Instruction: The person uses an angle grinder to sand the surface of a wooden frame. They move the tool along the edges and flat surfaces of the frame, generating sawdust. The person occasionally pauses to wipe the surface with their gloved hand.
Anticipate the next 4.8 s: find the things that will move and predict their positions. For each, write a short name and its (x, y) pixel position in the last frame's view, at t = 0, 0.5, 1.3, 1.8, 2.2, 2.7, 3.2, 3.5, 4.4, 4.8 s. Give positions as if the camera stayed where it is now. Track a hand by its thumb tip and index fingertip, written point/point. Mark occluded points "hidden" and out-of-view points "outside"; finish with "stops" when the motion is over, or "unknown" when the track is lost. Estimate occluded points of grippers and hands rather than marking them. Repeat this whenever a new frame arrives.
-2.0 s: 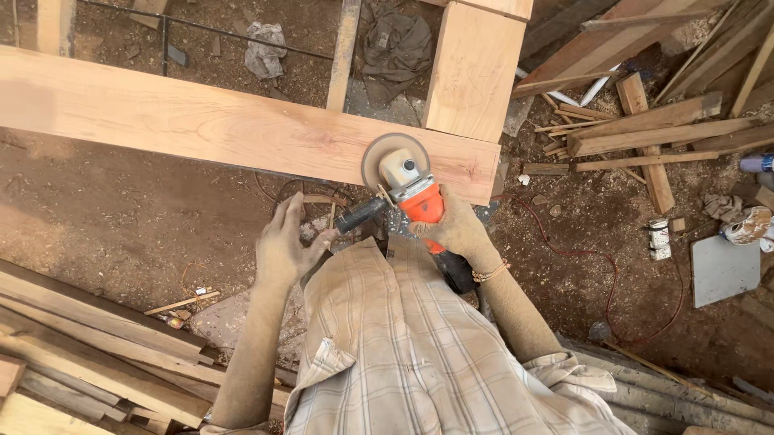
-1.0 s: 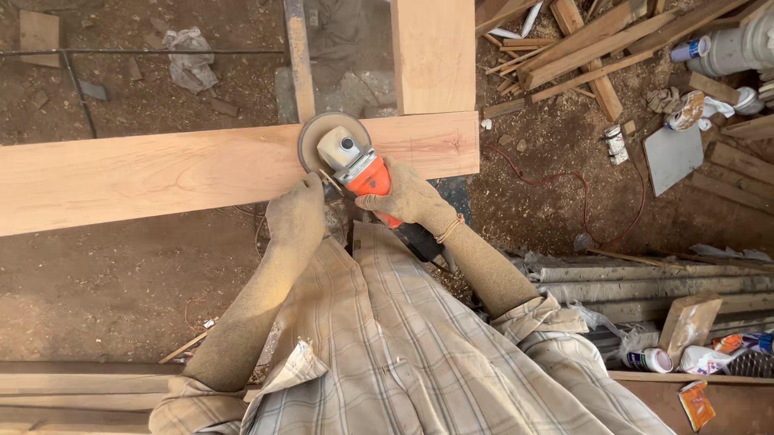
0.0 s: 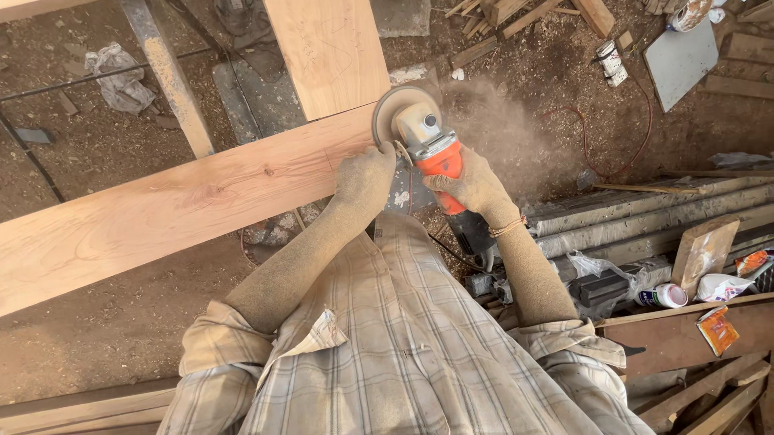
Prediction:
orange and black angle grinder: (439, 161) (445, 191) (345, 175) (426, 160) (455, 162) (332, 171) (463, 181) (440, 189) (457, 202) (500, 202)
left hand: (379, 173)/(380, 157) (385, 190)/(394, 169) (299, 212)/(291, 200) (371, 187)/(370, 171) (398, 176)/(399, 161) (299, 216)/(287, 201) (407, 205)/(408, 184) (387, 212)/(386, 193) (398, 218)/(402, 194) (451, 170)/(438, 148)
right hand: (429, 183)/(438, 159) (438, 200)/(443, 190) (338, 183)/(350, 162) (429, 164)/(433, 154) (459, 163)/(458, 155) (333, 182)/(348, 163) (463, 184)/(463, 176) (441, 192)/(445, 183) (455, 204)/(459, 193) (481, 222)/(492, 200)

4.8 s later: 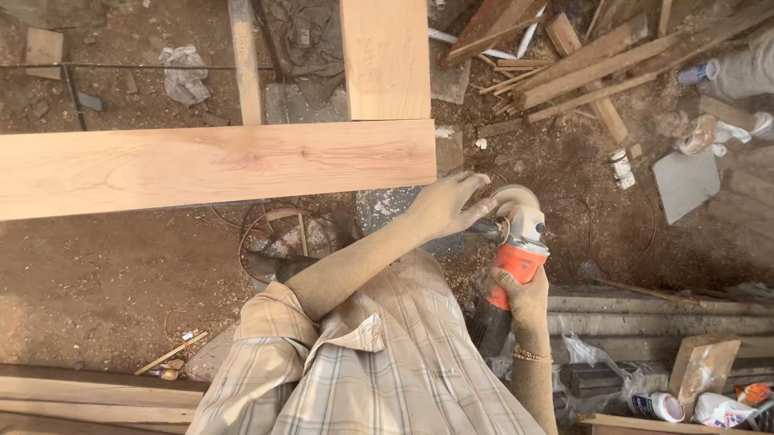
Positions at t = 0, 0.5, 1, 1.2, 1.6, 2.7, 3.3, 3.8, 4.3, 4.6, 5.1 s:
orange and black angle grinder: (519, 257) (480, 199) (444, 171) (445, 164) (433, 158) (429, 66) (424, 10) (448, 32) (453, 97) (448, 136) (438, 182)
left hand: (481, 213)/(473, 190) (199, 136)/(155, 100) (282, 193)/(255, 170) (371, 199)/(347, 153) (365, 170)/(370, 152) (382, 119)/(374, 92) (376, 65)/(367, 43) (395, 70)/(390, 52) (394, 126)/(395, 107) (390, 165)/(391, 145) (382, 205)/(383, 181)
right hand: (497, 271)/(511, 253) (461, 213)/(473, 193) (430, 192)/(441, 173) (432, 186)/(442, 166) (420, 177)/(435, 152) (431, 90)/(431, 61) (428, 33)/(432, 11) (446, 56)/(453, 36) (446, 124)/(458, 98) (442, 163)/(451, 135) (427, 208)/(441, 181)

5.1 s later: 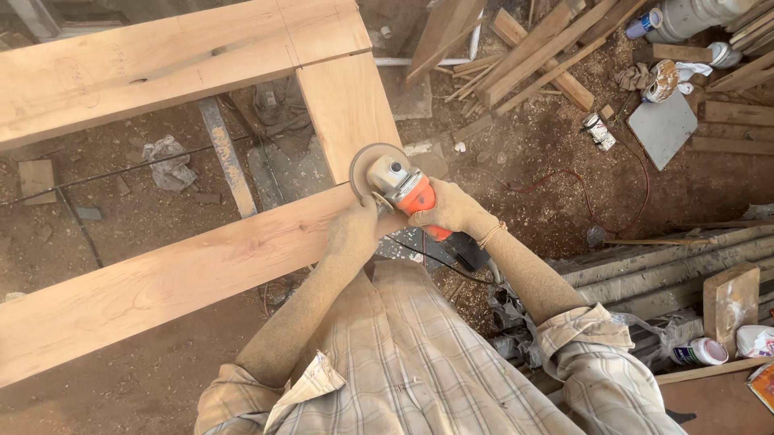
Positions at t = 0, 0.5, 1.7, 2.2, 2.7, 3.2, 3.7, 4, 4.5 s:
orange and black angle grinder: (415, 196) (393, 206) (371, 164) (393, 193) (348, 81) (391, 204) (474, 238) (529, 252) (570, 242)
left hand: (371, 233)/(365, 211) (350, 241)/(344, 224) (322, 195)/(318, 179) (344, 216)/(342, 197) (298, 117)/(295, 101) (341, 227)/(338, 209) (423, 208)/(413, 180) (381, 153)/(368, 112) (365, 93)/(328, 52)
right hand: (413, 223)/(418, 193) (395, 209)/(406, 197) (375, 161)/(381, 156) (398, 185)/(398, 182) (352, 74)/(363, 88) (393, 202)/(400, 195) (452, 251)/(479, 240) (507, 250)/(528, 248) (550, 240)/(570, 233)

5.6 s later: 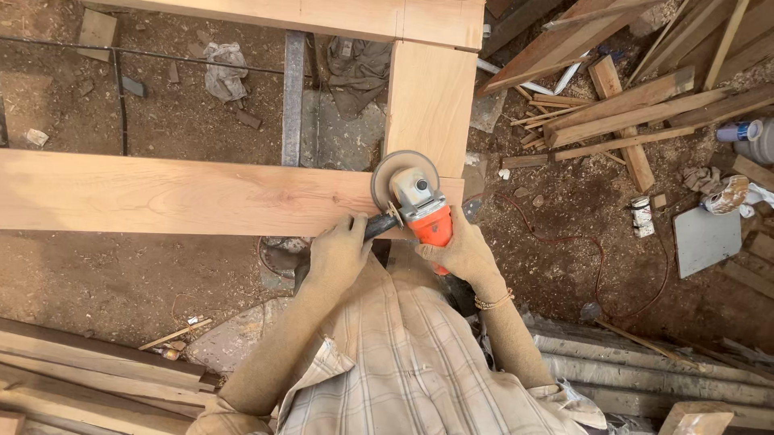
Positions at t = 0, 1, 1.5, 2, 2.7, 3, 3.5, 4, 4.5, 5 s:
orange and black angle grinder: (429, 225) (439, 159) (429, 43) (418, 154) (356, 228) (271, 202) (411, 234) (471, 239) (443, 97) (351, 33)
left hand: (371, 243)/(364, 218) (379, 193)/(384, 159) (368, 79)/(372, 49) (359, 182)/(364, 156) (296, 242)/(309, 211) (220, 229)/(222, 204) (355, 221)/(365, 203) (425, 207)/(438, 196) (383, 79)/(395, 64) (282, 30)/(291, 12)
right hand: (420, 249)/(441, 215) (431, 189)/(447, 155) (422, 72)/(429, 41) (411, 182)/(423, 146) (339, 255)/(357, 218) (256, 238)/(287, 199) (397, 238)/(415, 227) (465, 234)/(470, 231) (429, 90)/(445, 96) (331, 28)/(363, 41)

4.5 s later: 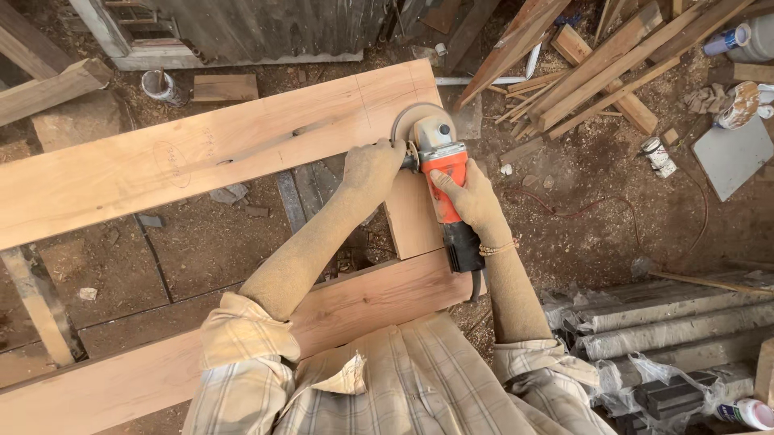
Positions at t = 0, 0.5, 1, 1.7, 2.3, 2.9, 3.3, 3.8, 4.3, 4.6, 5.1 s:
orange and black angle grinder: (445, 170) (345, 146) (204, 177) (399, 116) (405, 126) (209, 159) (289, 153) (535, 171) (509, 234) (513, 265) (337, 221)
left hand: (384, 169)/(391, 154) (284, 164)/(286, 147) (174, 221)/(164, 212) (348, 139)/(346, 131) (343, 130)/(350, 125) (172, 198)/(168, 187) (253, 198)/(245, 183) (469, 167)/(473, 167) (443, 225)/(451, 217) (443, 249)/(452, 241) (268, 225)/(273, 211)
right hand: (434, 176)/(446, 169) (332, 156)/(357, 147) (192, 192)/(228, 169) (401, 114)/(404, 106) (405, 120)/(403, 117) (206, 158)/(230, 154) (280, 159)/(295, 147) (535, 166)/(524, 167) (520, 299)/(514, 272) (513, 336)/(511, 310) (351, 282)/(359, 255)

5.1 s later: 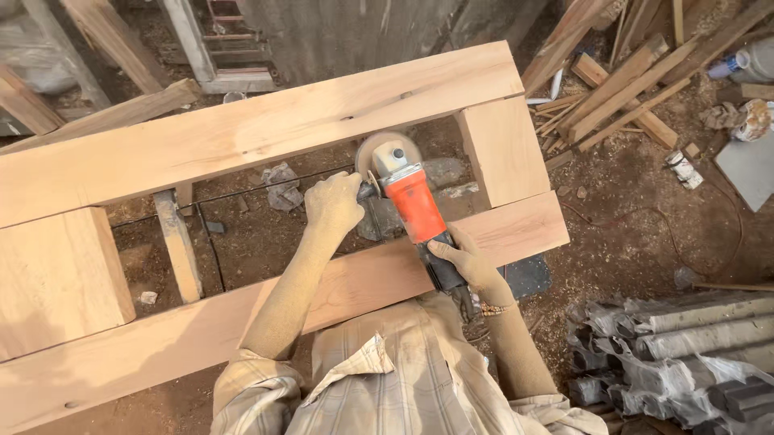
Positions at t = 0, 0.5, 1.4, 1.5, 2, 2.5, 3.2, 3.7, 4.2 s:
orange and black angle grinder: (409, 193) (220, 187) (496, 105) (527, 94) (517, 117) (244, 146) (426, 100) (574, 109) (516, 134)
left hand: (347, 202)/(351, 190) (195, 231)/(190, 223) (451, 120)/(445, 115) (470, 113)/(471, 107) (463, 125)/(467, 117) (221, 190)/(217, 182) (382, 131)/(381, 124) (511, 119)/(516, 112) (456, 136)/(459, 129)
right hand: (428, 243)/(428, 226) (264, 208)/(283, 203) (530, 134)/(520, 138) (559, 128)/(546, 133) (542, 146)/(529, 151) (290, 155)/(298, 158) (463, 123)/(462, 125) (605, 141)/(589, 149) (543, 165)/(529, 169)

